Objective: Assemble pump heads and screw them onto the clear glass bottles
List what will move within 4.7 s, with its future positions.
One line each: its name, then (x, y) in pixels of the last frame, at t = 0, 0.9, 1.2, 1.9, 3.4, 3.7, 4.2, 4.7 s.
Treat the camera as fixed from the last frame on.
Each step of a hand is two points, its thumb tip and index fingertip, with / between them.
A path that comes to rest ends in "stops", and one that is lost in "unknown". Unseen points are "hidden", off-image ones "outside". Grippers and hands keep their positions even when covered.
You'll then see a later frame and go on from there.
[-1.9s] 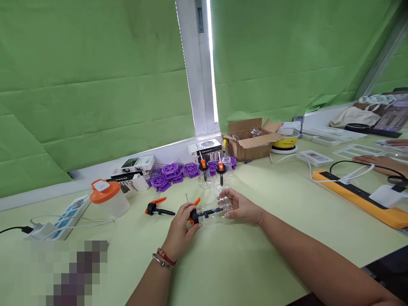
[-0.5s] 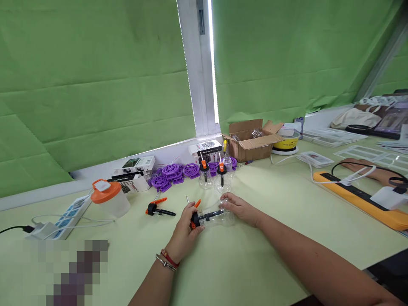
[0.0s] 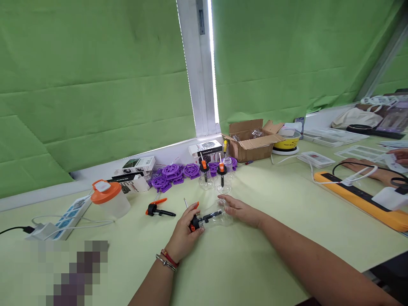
left hand: (203, 228)/(203, 212) (202, 228)/(201, 210) (204, 228)/(203, 211) (201, 222)/(191, 198) (189, 209)/(191, 219) (188, 208)/(192, 217) (190, 209)/(194, 219) (192, 210)/(195, 220)
right hand: (224, 209)/(218, 197) (226, 208)/(220, 203) (227, 210)/(219, 201) (228, 217)/(219, 197) (226, 226)/(217, 198) (226, 229)/(218, 200) (225, 219)/(218, 206) (223, 207)/(221, 217)

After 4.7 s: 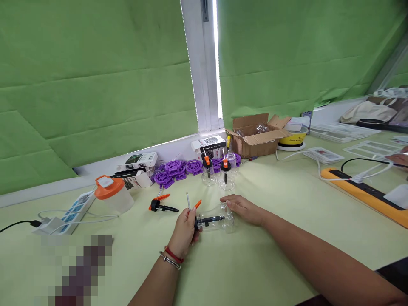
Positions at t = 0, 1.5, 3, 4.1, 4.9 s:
right hand: (227, 204)/(224, 213) (225, 209)/(219, 212) (226, 216)/(219, 200) (232, 231)/(219, 196) (229, 227)/(218, 199)

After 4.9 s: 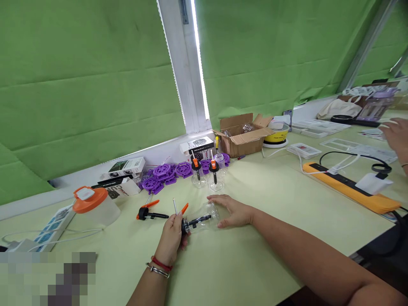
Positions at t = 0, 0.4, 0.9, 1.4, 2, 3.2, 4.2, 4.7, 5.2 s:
right hand: (219, 229)/(208, 202) (216, 220)/(208, 206) (218, 222)/(209, 196) (222, 232)/(209, 199) (222, 232)/(209, 200) (222, 232)/(209, 199) (214, 212)/(209, 210) (220, 232)/(209, 201) (213, 213)/(210, 212)

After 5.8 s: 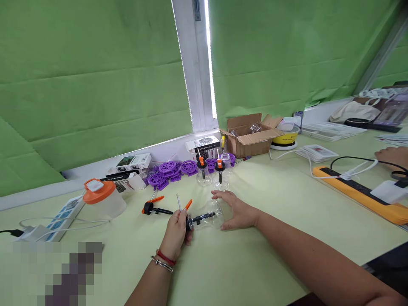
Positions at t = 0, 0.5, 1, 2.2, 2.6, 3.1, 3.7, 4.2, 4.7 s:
black and orange pump head: (189, 221) (190, 221) (190, 221) (190, 221) (190, 220) (190, 220) (185, 219) (187, 190) (179, 174)
clear glass bottle: (211, 215) (213, 216) (212, 216) (213, 219) (213, 218) (213, 217) (207, 218) (196, 203) (182, 189)
left hand: (187, 208)/(190, 217) (189, 208)/(192, 216) (187, 208)/(190, 216) (189, 208)/(191, 217) (189, 208)/(191, 218) (189, 209)/(189, 219) (185, 208)/(183, 217) (166, 205)/(161, 202) (148, 207)/(143, 200)
right hand: (224, 232)/(213, 199) (219, 217)/(216, 209) (219, 213)/(213, 197) (219, 216)/(216, 212) (217, 208)/(217, 215) (217, 204)/(213, 210) (214, 221)/(206, 202) (196, 212)/(197, 191) (181, 194)/(186, 181)

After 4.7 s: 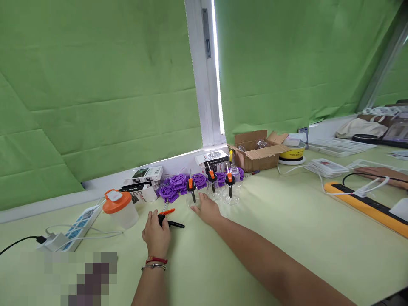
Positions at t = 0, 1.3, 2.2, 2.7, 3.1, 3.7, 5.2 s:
black and orange pump head: (165, 220) (177, 227) (176, 223) (188, 228) (191, 233) (191, 234) (202, 239)
clear glass bottle: (235, 180) (236, 182) (258, 179) (241, 194) (233, 214) (236, 217) (225, 232)
left hand: (162, 218)/(157, 211) (175, 217)/(170, 224) (183, 216)/(174, 219) (186, 217)/(187, 225) (188, 223)/(186, 234) (186, 221)/(187, 233) (202, 225)/(203, 233)
right hand: (193, 206)/(198, 193) (238, 190)/(239, 176) (252, 188)/(260, 183) (242, 212)/(245, 189) (247, 231)/(238, 207) (249, 229)/(237, 205) (241, 246)/(225, 217)

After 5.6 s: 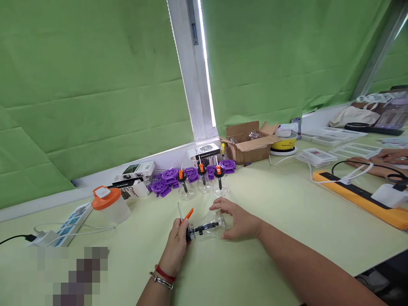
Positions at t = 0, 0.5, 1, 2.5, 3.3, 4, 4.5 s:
right hand: (225, 238)/(210, 211) (218, 214)/(213, 209) (221, 223)/(213, 203) (219, 213)/(212, 205) (220, 224)/(212, 204) (221, 227)/(213, 203) (218, 216)/(214, 220)

